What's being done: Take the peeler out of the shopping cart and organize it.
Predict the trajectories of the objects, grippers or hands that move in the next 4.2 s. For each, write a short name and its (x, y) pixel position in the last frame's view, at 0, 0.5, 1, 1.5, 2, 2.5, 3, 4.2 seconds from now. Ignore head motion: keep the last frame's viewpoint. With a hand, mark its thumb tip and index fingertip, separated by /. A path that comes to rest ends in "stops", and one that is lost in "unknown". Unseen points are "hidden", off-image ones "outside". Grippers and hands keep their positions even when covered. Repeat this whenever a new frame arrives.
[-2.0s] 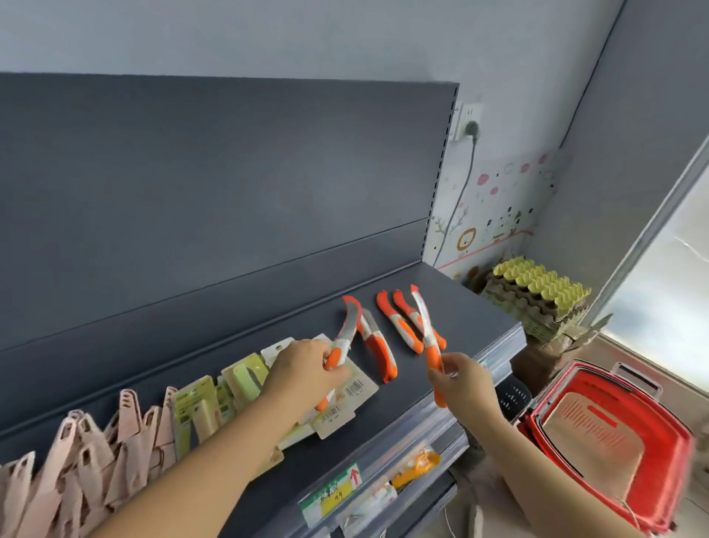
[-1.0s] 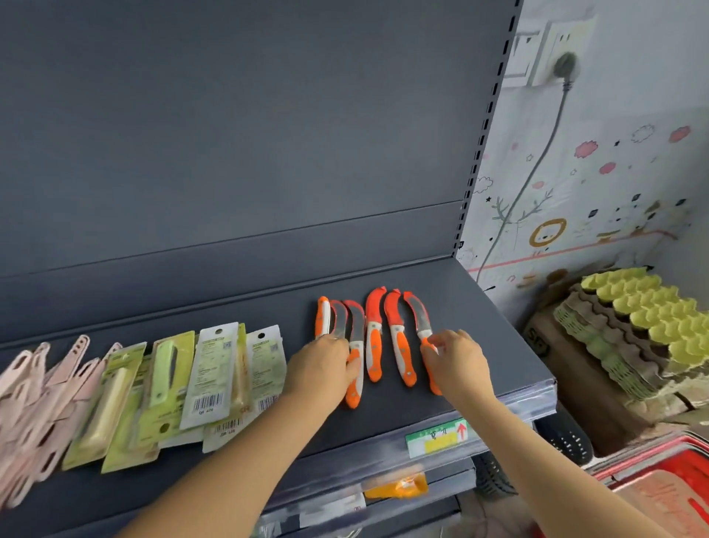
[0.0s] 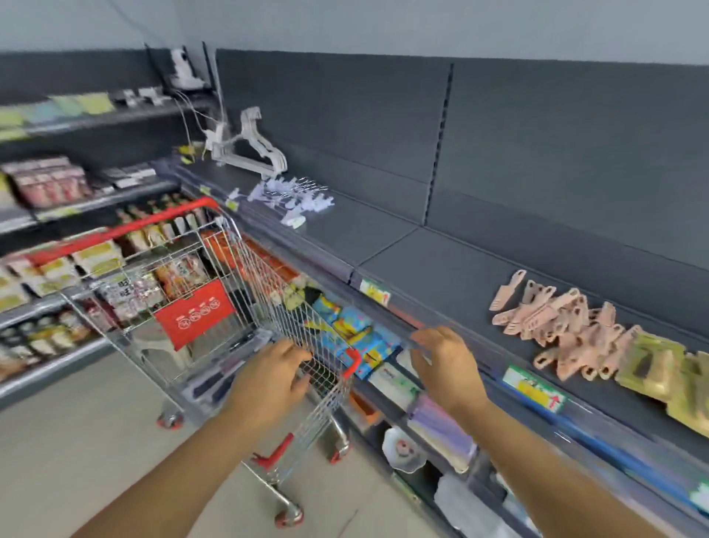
packaged black-handled kitchen knife: hidden hidden (232, 373) (232, 373) (232, 373) (232, 373) (233, 376) (269, 380)
left hand: (310, 370)/(315, 347) (169, 387)/(171, 367) (163, 322)/(161, 309) (179, 292)/(184, 283) (208, 320)/(212, 318) (219, 340)/(222, 338) (221, 345)/(225, 341) (238, 363)/(239, 351)
right hand: (416, 350)/(412, 338) (279, 334)/(277, 323) (246, 292)/(249, 293) (240, 288)/(245, 288) (239, 333)/(244, 332) (232, 366)/(242, 365) (222, 381)/(239, 374) (269, 392)/(268, 387)

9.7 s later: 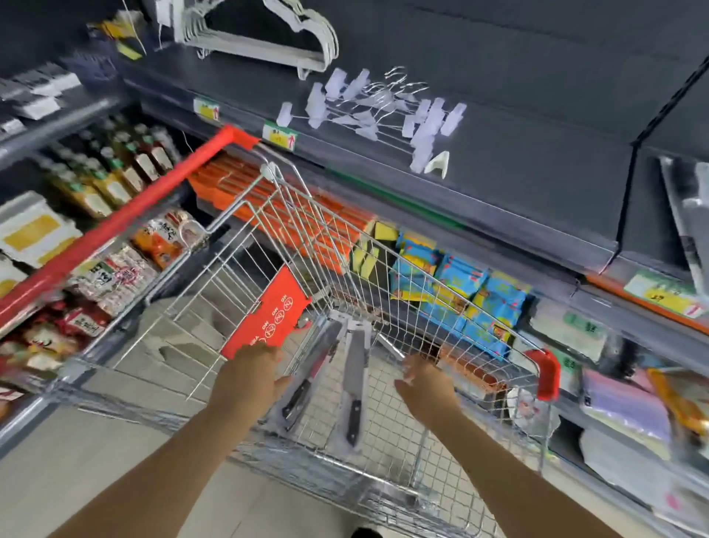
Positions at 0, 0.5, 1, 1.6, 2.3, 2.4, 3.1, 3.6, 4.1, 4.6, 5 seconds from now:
packaged black-handled chef knife: (354, 386) (354, 386) (354, 387) (371, 402) (410, 352) (425, 344) outside outside outside outside outside
packaged kitchen knife on white card: (311, 372) (311, 372) (314, 369) (317, 373) (333, 294) (351, 278) (629, 242) (706, 237) (699, 196) (708, 222) outside
left hand: (294, 375)/(281, 363) (314, 363)/(301, 363) (312, 391)/(299, 386) (300, 389)/(297, 387) (291, 336)/(295, 328) (297, 327)/(305, 315) (648, 334)/(633, 311) outside outside outside (648, 336)/(644, 308)
right hand: (398, 377)/(399, 361) (364, 381)/(376, 367) (350, 398)/(367, 391) (387, 407)/(384, 402) (430, 381)/(436, 369) (443, 372)/(453, 361) outside outside outside outside outside

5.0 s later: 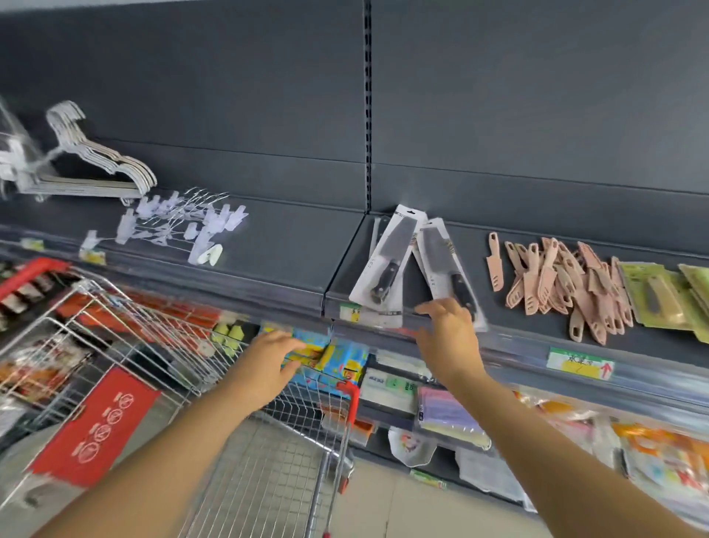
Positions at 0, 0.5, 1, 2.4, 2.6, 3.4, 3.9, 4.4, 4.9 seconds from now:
packaged dark-handled kitchen knife: (164, 479) (164, 479) (164, 479) (178, 458) (180, 450) (127, 364) (186, 224) (390, 243) (404, 255)
left hand: (301, 355)/(307, 334) (129, 452)/(138, 416) (60, 451)/(75, 417) (163, 494)/(161, 471) (166, 488)/(160, 464) (84, 415)/(99, 398) (164, 292)/(177, 271) (363, 282)/(362, 258) (404, 278)/(406, 259)
right hand: (432, 328)/(420, 305) (307, 386)/(303, 359) (180, 407)/(187, 387) (195, 423)/(192, 423) (200, 422)/(199, 420) (167, 339)/(158, 339) (244, 298)/(264, 287) (506, 322)/(510, 302) (544, 318)/(538, 295)

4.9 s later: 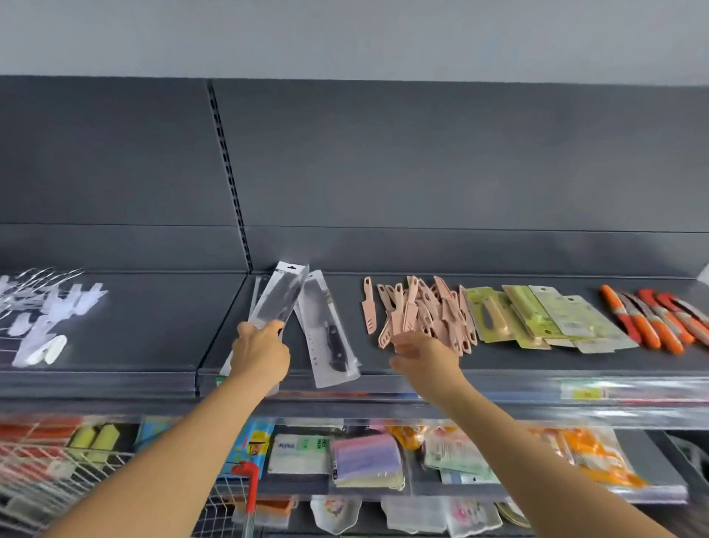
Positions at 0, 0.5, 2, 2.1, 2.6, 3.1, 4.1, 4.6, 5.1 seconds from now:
orange-handled curved peeling knife: hidden (691, 319) (691, 319) (691, 319) (703, 325) outside outside stops
orange peeling knife with red sheath: (686, 317) (686, 317) (686, 317) (686, 317) (686, 317) (686, 317) outside stops
orange peeling knife with red sheath: (668, 316) (668, 316) (668, 316) (668, 316) (668, 316) (668, 316) (668, 310) (690, 304) (703, 306)
packaged dark-handled kitchen knife: (269, 316) (285, 326) hidden hidden hidden hidden hidden hidden hidden
left hand: (274, 338)/(278, 318) (297, 321)/(298, 310) (590, 313)/(585, 296) (616, 315)/(611, 299) (673, 306)/(671, 296) (676, 305)/(673, 298) (690, 324)/(662, 315) (698, 305)/(686, 318) outside/(696, 313)
right hand: (396, 355)/(392, 333) (387, 326)/(382, 313) (701, 336)/(689, 322) outside outside outside outside outside outside

